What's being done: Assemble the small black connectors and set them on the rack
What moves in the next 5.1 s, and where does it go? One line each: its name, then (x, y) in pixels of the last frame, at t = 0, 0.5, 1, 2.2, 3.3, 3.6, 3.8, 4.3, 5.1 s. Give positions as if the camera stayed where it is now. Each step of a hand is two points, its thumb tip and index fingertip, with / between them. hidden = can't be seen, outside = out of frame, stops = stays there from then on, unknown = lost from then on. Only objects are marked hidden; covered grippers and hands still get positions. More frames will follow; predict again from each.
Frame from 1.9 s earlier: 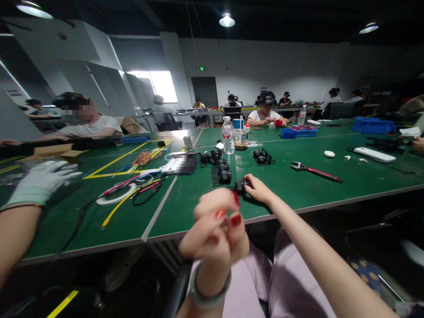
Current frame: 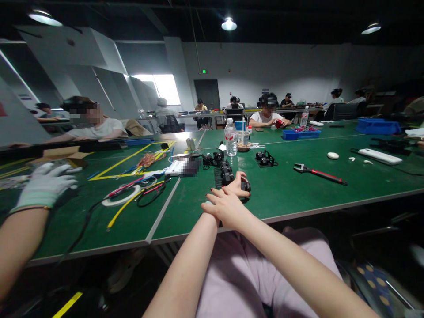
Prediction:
right hand: (214, 213)/(203, 208) (219, 213)/(205, 201) (235, 201)/(225, 180) (251, 190)/(248, 182) (249, 187)/(247, 183) (249, 187)/(247, 183) (249, 186)/(247, 183) (249, 184)/(247, 183) (250, 181)/(248, 185)

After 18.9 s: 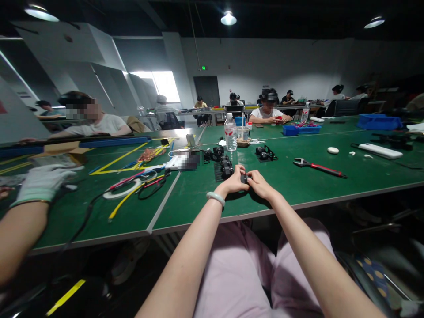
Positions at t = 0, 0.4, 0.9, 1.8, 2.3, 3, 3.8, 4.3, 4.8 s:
adjustable wrench with red handle: (319, 167) (319, 167) (319, 167) (319, 167) (318, 168) (314, 172) (294, 169) (267, 175) (267, 177)
left hand: (248, 189)/(247, 172) (249, 189)/(247, 172) (248, 189)/(247, 172) (249, 190)/(246, 172) (249, 190)/(248, 172) (249, 190)/(248, 174) (243, 181)/(247, 168) (237, 181)/(247, 166) (235, 180)/(245, 165)
right hand: (249, 180)/(246, 177) (249, 179)/(246, 178) (250, 178)/(247, 178) (299, 166)/(306, 162) (302, 165)/(312, 165) (297, 165)/(312, 167) (280, 174)/(289, 164) (257, 188)/(263, 173) (256, 187)/(263, 174)

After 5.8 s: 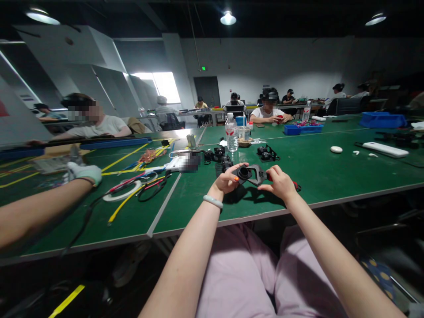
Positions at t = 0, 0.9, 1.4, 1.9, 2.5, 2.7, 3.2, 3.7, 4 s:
left hand: (237, 180)/(248, 165) (242, 181)/(248, 164) (244, 181)/(247, 165) (246, 181)/(246, 165) (248, 183)/(247, 167) stops
right hand: (259, 190)/(266, 175) (258, 188)/(266, 177) (258, 187)/(267, 178) (258, 187)/(267, 179) (259, 187)/(268, 181) stops

